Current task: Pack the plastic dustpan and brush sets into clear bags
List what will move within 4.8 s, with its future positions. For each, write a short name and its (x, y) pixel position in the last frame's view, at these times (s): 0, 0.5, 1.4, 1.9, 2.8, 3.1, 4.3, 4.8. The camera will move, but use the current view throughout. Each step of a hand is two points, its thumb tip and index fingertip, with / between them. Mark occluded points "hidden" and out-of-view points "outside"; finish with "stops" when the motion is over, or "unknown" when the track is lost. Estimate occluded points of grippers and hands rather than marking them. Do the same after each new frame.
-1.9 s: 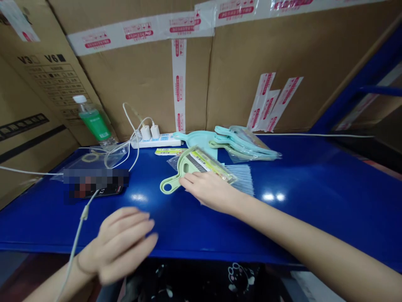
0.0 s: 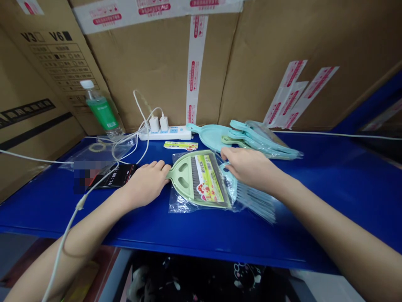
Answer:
green plastic dustpan: (199, 180) (198, 180) (198, 179) (191, 197) (192, 198) (193, 191) (202, 156) (219, 139)
green brush with grey bristles: (193, 178) (193, 178) (193, 177) (187, 190) (187, 191) (187, 185) (197, 153) (214, 136)
light blue brush: (239, 186) (237, 186) (237, 186) (237, 186) (234, 187) (253, 189) (259, 191) (259, 191)
clear plastic bag: (202, 184) (203, 183) (203, 182) (199, 203) (200, 204) (204, 197) (200, 166) (168, 133)
yellow paper label: (207, 178) (208, 178) (216, 175) (203, 142) (183, 146) stops
left hand: (165, 178)/(165, 176) (164, 178)/(164, 176) (164, 177)/(164, 174) (156, 174)/(163, 176) (159, 178)/(185, 166) (156, 175)/(181, 167) (170, 167)/(185, 157) (137, 153)/(156, 138)
right hand: (231, 164)/(223, 163) (215, 162)/(226, 172) (216, 175)/(206, 156) (196, 132)/(188, 126) (224, 169)/(216, 171) (248, 170)/(231, 174) (212, 149)/(210, 155) (231, 136)/(233, 141)

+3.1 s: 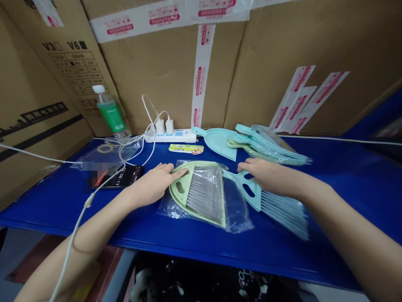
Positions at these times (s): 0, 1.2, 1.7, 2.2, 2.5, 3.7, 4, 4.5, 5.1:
green plastic dustpan: (198, 194) (208, 159) (225, 143) (203, 183) (203, 184) (206, 177) (197, 150) (209, 141) (223, 142)
green brush with grey bristles: (192, 188) (203, 156) (220, 140) (198, 180) (197, 181) (204, 178) (225, 171) (253, 177) (263, 186)
clear plastic bag: (210, 200) (209, 169) (179, 137) (123, 149) (130, 148) (114, 152) stops
left hand: (162, 177)/(187, 170) (177, 170)/(191, 161) (146, 155)/(164, 142) (110, 165)/(115, 170) (126, 162)/(137, 161) (179, 188)/(191, 162) (170, 162)/(175, 145) (188, 135)/(194, 127) (203, 133)/(215, 128)
right hand: (255, 175)/(237, 178) (219, 153)/(216, 159) (238, 140)/(240, 146) (211, 178)/(209, 171) (214, 177)/(211, 158) (196, 206)/(201, 205) (211, 185)/(216, 188) (243, 191)/(252, 199) (267, 144)/(266, 142)

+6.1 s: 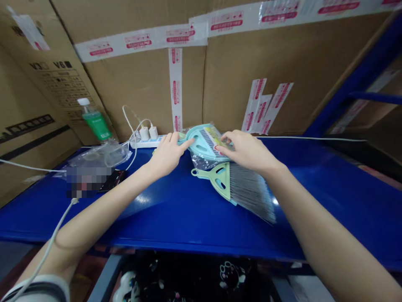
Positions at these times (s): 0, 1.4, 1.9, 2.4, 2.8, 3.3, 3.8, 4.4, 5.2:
green brush with grey bristles: (230, 182) (230, 182) (230, 182) (230, 182) (230, 184) (241, 190) (231, 173) stops
light blue brush: (234, 202) hidden hidden hidden (232, 202) (242, 199) (232, 197) stops
light blue plastic dustpan: (207, 143) (168, 194) (167, 194) (168, 196) (168, 197) (169, 197) (172, 200) (170, 204) (169, 203)
light blue brush: (206, 138) (166, 190) (165, 191) (165, 192) (165, 194) (165, 193) (168, 196) stops
clear plastic bag: (207, 149) (170, 200) (169, 201) (169, 200) (170, 201) (169, 202) (173, 204) (182, 211) (179, 209)
yellow paper label: (215, 137) (182, 191) (181, 192) (180, 192) (180, 193) (180, 195) (184, 197) (182, 201) (182, 200)
left hand: (176, 148)/(193, 139) (142, 189)/(159, 179) (139, 191)/(158, 177) (141, 192)/(158, 177) (142, 192)/(157, 178) stops

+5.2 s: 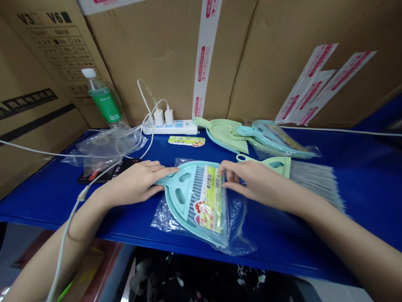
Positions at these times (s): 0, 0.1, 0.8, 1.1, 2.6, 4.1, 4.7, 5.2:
light blue plastic dustpan: (193, 200) (193, 200) (195, 199) (196, 197) (198, 195) (203, 156) (206, 152) (208, 145)
light blue brush: (190, 194) (190, 194) (192, 193) (192, 192) (194, 189) (197, 153) (200, 149) (203, 143)
clear plastic bag: (205, 207) (205, 207) (209, 209) (209, 205) (211, 203) (202, 172) (179, 166) (167, 155)
yellow paper label: (210, 199) (210, 199) (224, 194) (253, 165) (184, 142) stops
left hand: (164, 184)/(179, 172) (164, 184)/(179, 172) (164, 187)/(179, 171) (163, 188)/(180, 172) (167, 185)/(182, 178) (156, 169)/(178, 168) (152, 158)/(167, 152) (147, 157)/(164, 152)
right hand: (223, 182)/(223, 181) (222, 181)/(220, 180) (222, 184)/(227, 172) (257, 149)/(257, 144) (257, 165)/(241, 164) (217, 152)/(212, 145) (221, 146)/(211, 136) (223, 143)/(216, 129)

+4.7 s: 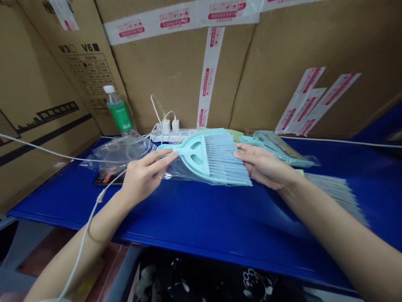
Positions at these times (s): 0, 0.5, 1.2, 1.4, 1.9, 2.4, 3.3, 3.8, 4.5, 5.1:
light blue plastic dustpan: (212, 158) (213, 152) (221, 150) (227, 144) (222, 152) (211, 178) (197, 177) (202, 178) (199, 151) (221, 138)
light blue brush: (207, 155) (209, 150) (215, 147) (223, 142) (216, 152) (207, 177) (195, 171) (204, 174) (243, 150) (282, 174)
clear plastic bag: (192, 168) (181, 159) (171, 159) (165, 167) (88, 92) (122, 146) (122, 149) stops
left hand: (165, 162)/(178, 157) (160, 161)/(175, 157) (138, 149)/(154, 141) (138, 154)/(147, 149) (112, 140)/(108, 115) (136, 158)/(131, 157) (178, 179)/(168, 177) (180, 190)/(176, 183) (171, 162)/(171, 151) (197, 131)/(199, 128)
right hand: (225, 153)/(216, 144) (228, 151)/(220, 138) (236, 145)/(227, 135) (243, 139)/(235, 131) (238, 145)/(231, 134) (228, 166)/(216, 159) (197, 200)/(195, 193) (198, 199)/(202, 196) (236, 157)/(238, 169) unknown

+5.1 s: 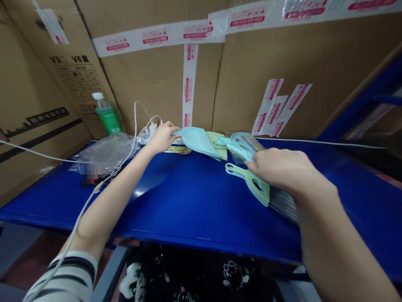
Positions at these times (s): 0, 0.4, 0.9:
light blue plastic dustpan: (199, 141) (202, 139) (209, 143)
light blue brush: (242, 169) (262, 181) (264, 185)
left hand: (178, 135)/(180, 132) (181, 128)/(186, 127) (192, 132)/(198, 130)

